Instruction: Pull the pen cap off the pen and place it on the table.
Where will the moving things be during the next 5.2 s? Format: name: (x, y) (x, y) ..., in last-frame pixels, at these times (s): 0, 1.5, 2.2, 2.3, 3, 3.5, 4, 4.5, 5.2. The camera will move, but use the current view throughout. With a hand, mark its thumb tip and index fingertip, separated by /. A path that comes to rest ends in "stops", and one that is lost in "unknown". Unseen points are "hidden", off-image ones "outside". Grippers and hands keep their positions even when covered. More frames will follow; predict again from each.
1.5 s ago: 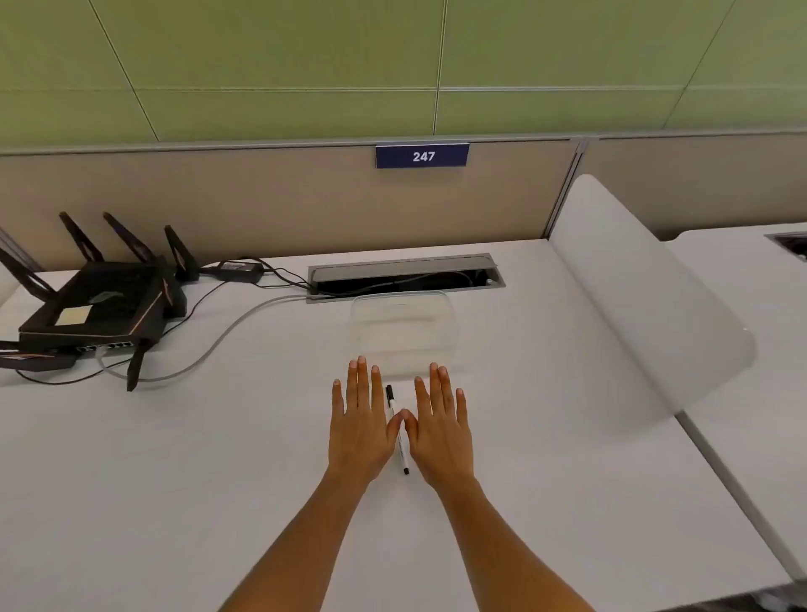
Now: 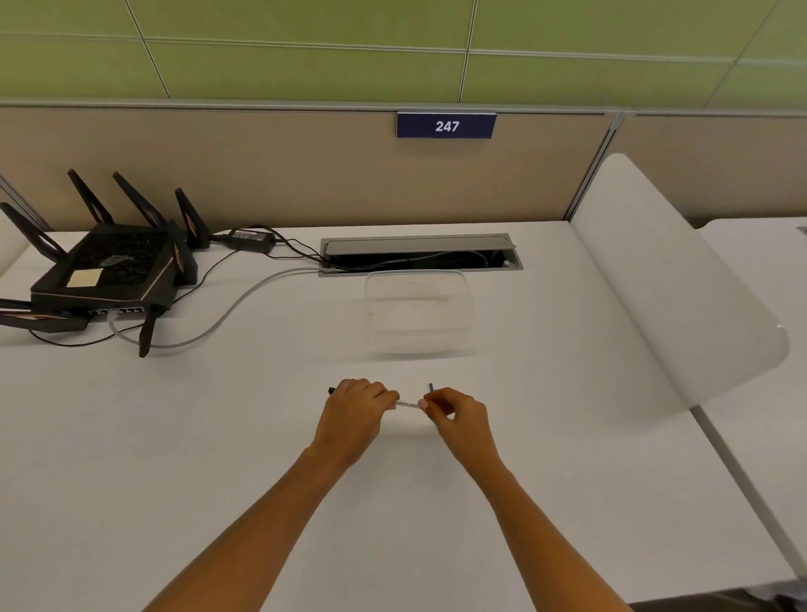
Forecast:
white pen barrel with black end: (377, 399) (375, 382) (368, 377) (368, 375) (363, 370) (364, 370) (363, 363) (294, 353) (331, 380)
small black pen cap: hidden hidden (428, 381) (427, 379) (421, 373) (421, 371) (462, 357) (504, 343) (495, 427)
left hand: (380, 414)/(393, 408) (369, 397)/(383, 400) (362, 380)/(377, 382) (361, 379)/(376, 382) (355, 381)/(369, 384) (354, 383)/(369, 386) (352, 384)/(368, 382) (285, 362)/(304, 362) (331, 397)/(341, 397)
right hand: (421, 403)/(422, 408) (438, 384)/(431, 397) (430, 380)/(424, 381) (426, 381)/(423, 375) (426, 367)/(418, 374) (425, 368)/(417, 373) (423, 364)/(417, 367) (517, 346)/(513, 347) (505, 441)/(502, 434)

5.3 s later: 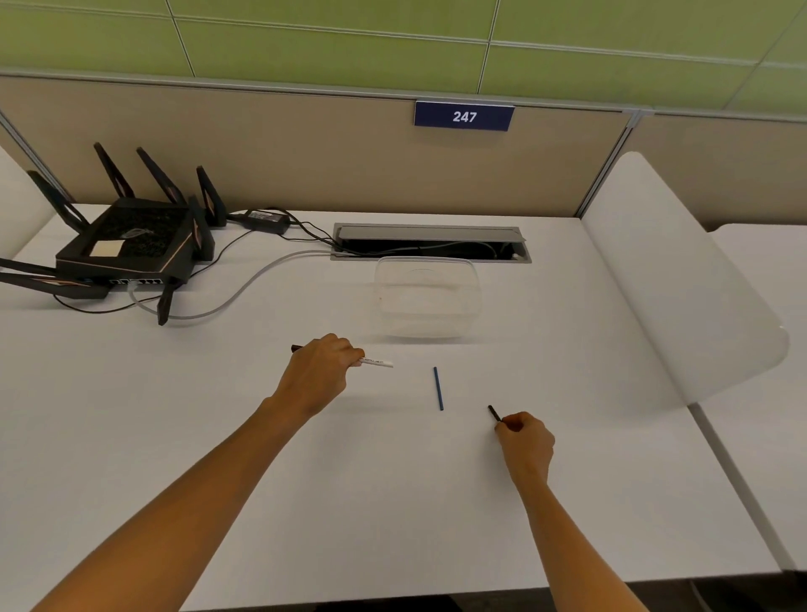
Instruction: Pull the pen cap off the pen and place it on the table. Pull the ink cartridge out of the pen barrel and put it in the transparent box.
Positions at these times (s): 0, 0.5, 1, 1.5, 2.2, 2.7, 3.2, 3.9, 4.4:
white pen barrel with black end: (343, 357) (362, 371) (384, 384) (420, 373) (426, 356) (411, 342) (353, 337) (311, 354) (289, 361)
blue ink cartridge with pale tip: hidden hidden hidden hidden (403, 389) (396, 396) (378, 391) (360, 388) (360, 396)
left hand: (343, 373)/(351, 373) (354, 384)/(370, 386) (378, 377)/(397, 381) (369, 414)/(341, 381) (365, 427)/(340, 399) (364, 393)/(354, 378) (361, 340)/(358, 336) (318, 353)/(316, 356) (295, 359)/(296, 360)
right hand: (503, 430)/(502, 423) (492, 402)/(490, 401) (403, 390)/(404, 390) (415, 400)/(416, 400) (416, 374)/(417, 375) (401, 368)/(400, 366) (366, 364)/(366, 364) (368, 397)/(368, 394) (366, 399)/(371, 397)

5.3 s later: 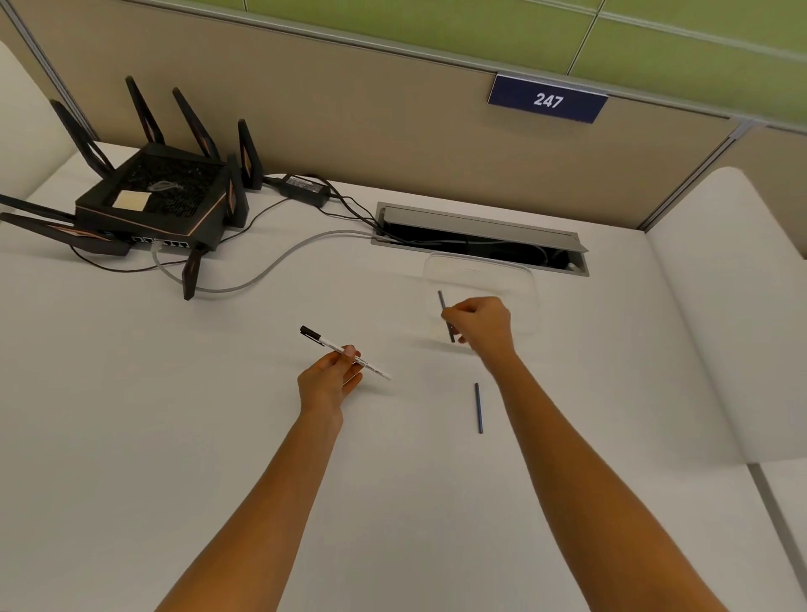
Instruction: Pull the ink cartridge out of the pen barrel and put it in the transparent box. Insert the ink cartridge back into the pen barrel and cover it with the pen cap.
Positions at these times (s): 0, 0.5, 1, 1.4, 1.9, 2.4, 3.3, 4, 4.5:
white pen barrel with black end: (345, 352) (362, 346) (364, 342) (365, 340) (378, 346) (389, 363) (399, 354) stops
blue ink cartridge with pale tip: (446, 315) (445, 298) (437, 307) stops
blue ink cartridge: (478, 408) (478, 408) (478, 408) (478, 408) (478, 408) (481, 403) (477, 382) (485, 387) (483, 381)
left hand: (354, 350)/(355, 352) (370, 343)/(372, 345) (371, 339)/(373, 340) (372, 336)/(374, 338) (385, 343)/(387, 345) (397, 359)/(398, 362) (406, 349)/(406, 354) stops
right hand: (447, 314)/(448, 319) (444, 291)/(453, 298) (435, 301)/(448, 305) (442, 294)/(450, 301) (491, 316)/(495, 324) (479, 414)/(486, 418) (487, 393)/(477, 383) (484, 388)/(476, 379) (504, 390)/(498, 385)

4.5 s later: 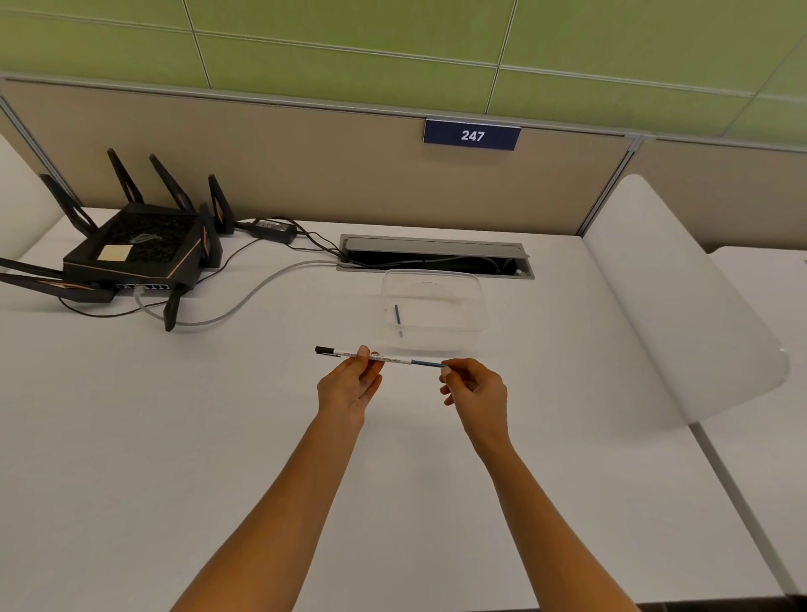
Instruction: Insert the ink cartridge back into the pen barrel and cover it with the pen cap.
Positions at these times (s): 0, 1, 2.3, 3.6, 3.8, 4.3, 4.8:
white pen barrel with black end: (363, 356) (370, 365) (374, 364) (385, 355) stops
left hand: (368, 350)/(369, 354) (372, 358)/(374, 365) (378, 359)/(380, 365) (388, 350)/(390, 353) stops
right hand: (449, 372)/(443, 367) (452, 386)/(443, 379) (439, 375)/(434, 366) (436, 367)/(431, 355) (435, 364)/(440, 348) (439, 354)/(437, 354) (443, 352)/(438, 353)

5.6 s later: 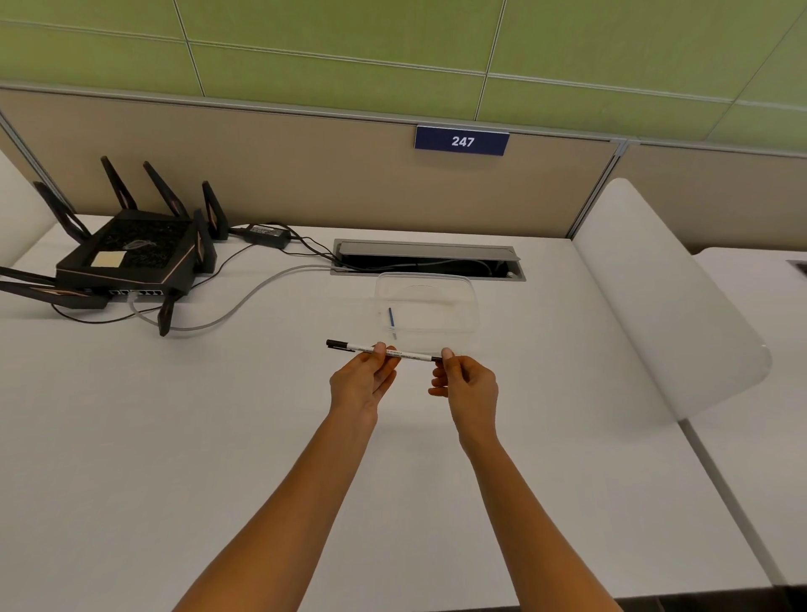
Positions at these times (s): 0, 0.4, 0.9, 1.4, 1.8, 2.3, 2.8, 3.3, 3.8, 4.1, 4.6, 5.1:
white pen barrel with black end: (381, 351) (385, 351) (389, 351) (389, 344) (396, 345) (400, 351) (401, 354) (411, 382) (413, 393) (412, 398) stops
small black pen cap: (438, 360) (441, 359) (446, 359) (445, 351) (450, 349) (454, 356) (447, 376) (435, 421) (415, 435) stops
left hand: (384, 347)/(387, 349) (389, 349)/(392, 347) (392, 347)/(395, 345) (391, 340)/(394, 338) (398, 341)/(401, 340) (404, 347)/(405, 345) (404, 350)/(406, 354) (415, 375)/(410, 380) (413, 389)/(411, 391) (412, 395)/(409, 395) (410, 398)/(406, 399) (403, 393)/(400, 396)
right hand: (448, 350)/(437, 359) (449, 352)/(443, 359) (454, 354)/(445, 357) (453, 351)/(448, 348) (458, 351)/(456, 350) (457, 359)/(450, 360) (445, 359)/(441, 360) (416, 385)/(413, 387) (417, 402)/(414, 408) (418, 409)/(417, 416) (414, 408)/(415, 416) (416, 403)/(423, 414)

